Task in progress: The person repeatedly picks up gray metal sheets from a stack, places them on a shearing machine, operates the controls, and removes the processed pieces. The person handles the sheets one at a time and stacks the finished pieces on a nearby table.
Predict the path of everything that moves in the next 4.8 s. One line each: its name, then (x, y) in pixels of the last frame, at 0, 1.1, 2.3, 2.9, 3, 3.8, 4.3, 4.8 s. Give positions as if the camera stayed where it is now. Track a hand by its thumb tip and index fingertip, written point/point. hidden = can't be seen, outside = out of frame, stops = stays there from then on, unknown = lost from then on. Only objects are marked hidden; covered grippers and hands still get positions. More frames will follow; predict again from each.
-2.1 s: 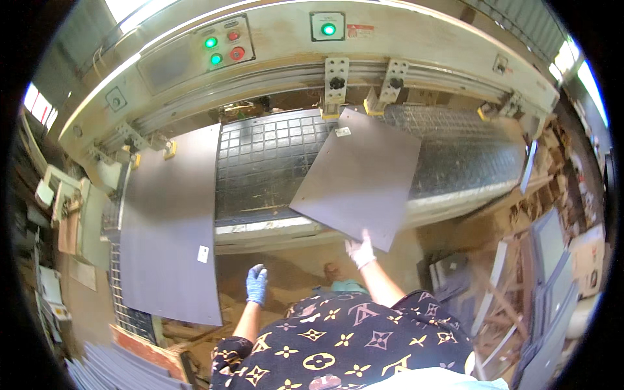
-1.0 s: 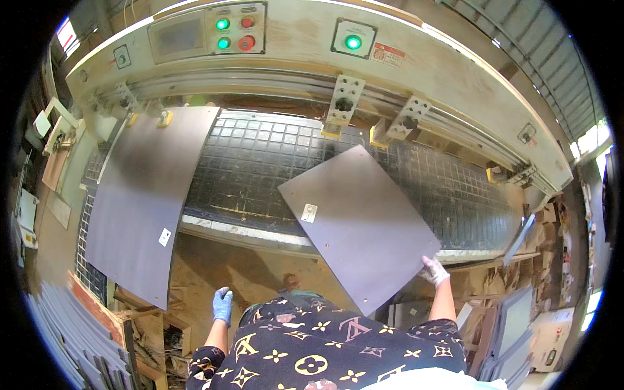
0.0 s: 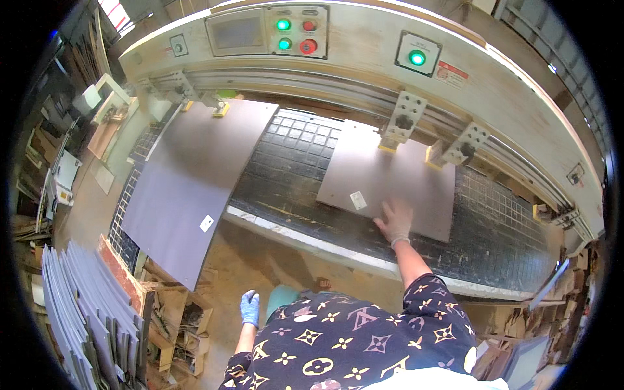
small square gray panel: (390, 179) (371, 173) stops
left hand: (257, 295)/(252, 290) (339, 131)/(336, 125) (295, 127)/(285, 119) (313, 156)/(312, 146) (318, 166)/(320, 157) (309, 208)/(313, 196) (258, 244)/(256, 237) (266, 332)/(264, 332)
right hand: (377, 220)/(385, 203) (382, 276)/(388, 272) (366, 271)/(370, 268) (356, 274)/(359, 271) (352, 275)/(355, 272) (421, 139)/(430, 122) (371, 109)/(376, 91) (292, 271)/(289, 262)

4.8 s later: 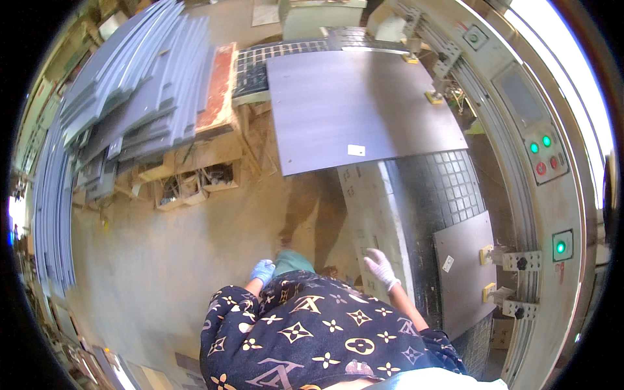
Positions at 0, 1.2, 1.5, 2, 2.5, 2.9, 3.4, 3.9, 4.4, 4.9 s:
large gray panel: (359, 107) (359, 107) (359, 107) (361, 115) (319, 170) (337, 245) (338, 360) outside outside outside
left hand: (274, 266)/(270, 262) (209, 258)/(208, 261) (202, 251)/(201, 255) (187, 218)/(188, 216) (212, 161)/(212, 145) (292, 161)/(302, 175) (386, 237)/(384, 244) outside/(333, 379) outside outside
right hand: (364, 260)/(368, 251) (312, 163)/(309, 165) (320, 167)/(315, 167) (334, 179)/(329, 178) (317, 280)/(317, 278) (303, 345)/(292, 341) (235, 371)/(230, 357) (158, 348)/(163, 341) (148, 353)/(152, 344) (153, 385)/(148, 383)

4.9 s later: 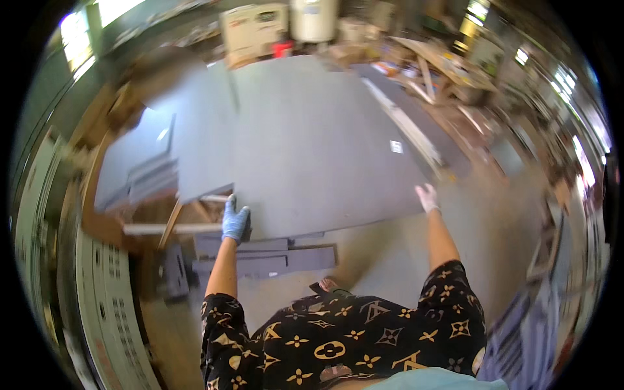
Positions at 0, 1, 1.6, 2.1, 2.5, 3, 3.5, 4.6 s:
large gray panel: (322, 146) (307, 108) (331, 74) hidden hidden hidden hidden hidden
left hand: (242, 208)/(234, 198) (244, 260)/(239, 256) outside unknown
right hand: (417, 186)/(425, 183) (300, 184)/(304, 165) (283, 312)/(280, 309) (218, 328)/(219, 326) outside unknown

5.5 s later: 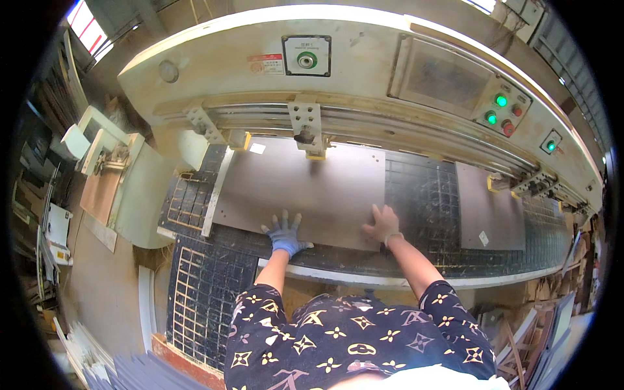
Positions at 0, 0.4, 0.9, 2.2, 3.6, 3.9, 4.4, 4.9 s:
small square gray panel: (491, 207) (491, 207) (491, 207) (494, 215) (551, 326) (551, 320) hidden hidden
rectangular gray panel with holes: (302, 193) (306, 182) (285, 259) stops
right hand: (364, 226)/(375, 205) (371, 236)/(376, 223) (397, 294)/(404, 285) (462, 252)/(471, 244) (535, 368)/(535, 363) outside (424, 385)/(423, 382) (391, 383)/(391, 382)

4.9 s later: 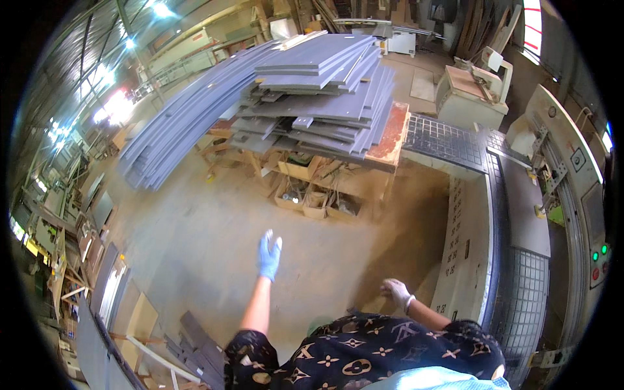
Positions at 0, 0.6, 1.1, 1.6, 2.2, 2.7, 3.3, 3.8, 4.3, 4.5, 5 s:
rectangular gray panel with holes: (312, 53) (312, 53) (312, 53) (312, 53) (312, 55) (319, 52) (340, 66) (423, 148) (448, 318) (464, 339) (476, 348)
left hand: (278, 242)/(270, 235) (320, 69)/(311, 63) (323, 62)/(314, 63) (285, 67)/(277, 61) (254, 67)/(247, 68) (268, 70)/(263, 68) (281, 82)/(287, 86) (361, 121)/(375, 131) (412, 267)/(413, 269) (430, 286)/(429, 287) (445, 299)/(443, 299)
right hand: (385, 283)/(383, 284) (407, 274)/(406, 279) (408, 227)/(407, 229) (397, 126)/(396, 124) (317, 74)/(332, 63) (350, 54)/(353, 61) (397, 83)/(398, 81) (422, 219)/(430, 221) (381, 345)/(376, 346) (403, 368)/(394, 368) (420, 382)/(409, 381)

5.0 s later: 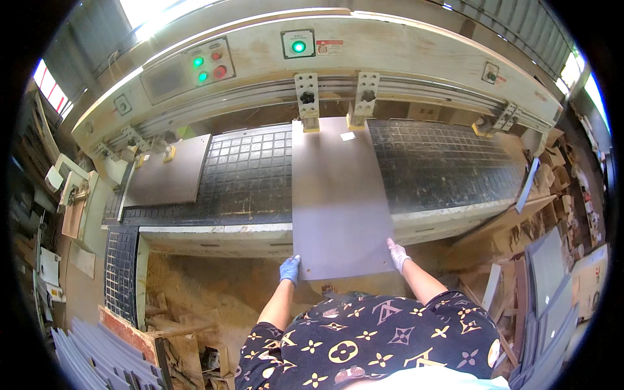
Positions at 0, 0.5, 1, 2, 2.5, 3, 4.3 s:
rectangular gray panel with holes: (168, 173) (168, 173) (168, 173) (153, 176) (156, 213) (160, 223) (126, 195)
left hand: (299, 256)/(298, 256) (282, 273)/(277, 274) (253, 335)/(247, 337) (204, 199)/(192, 193) (173, 272)/(165, 269) (172, 267)/(175, 269) (143, 178)/(129, 172)
right hand: (388, 238)/(388, 246) (350, 133)/(351, 123) (304, 69)/(306, 57) (312, 282)/(313, 272) (298, 284)/(298, 275) (268, 276)/(270, 268) (226, 266)/(232, 261)

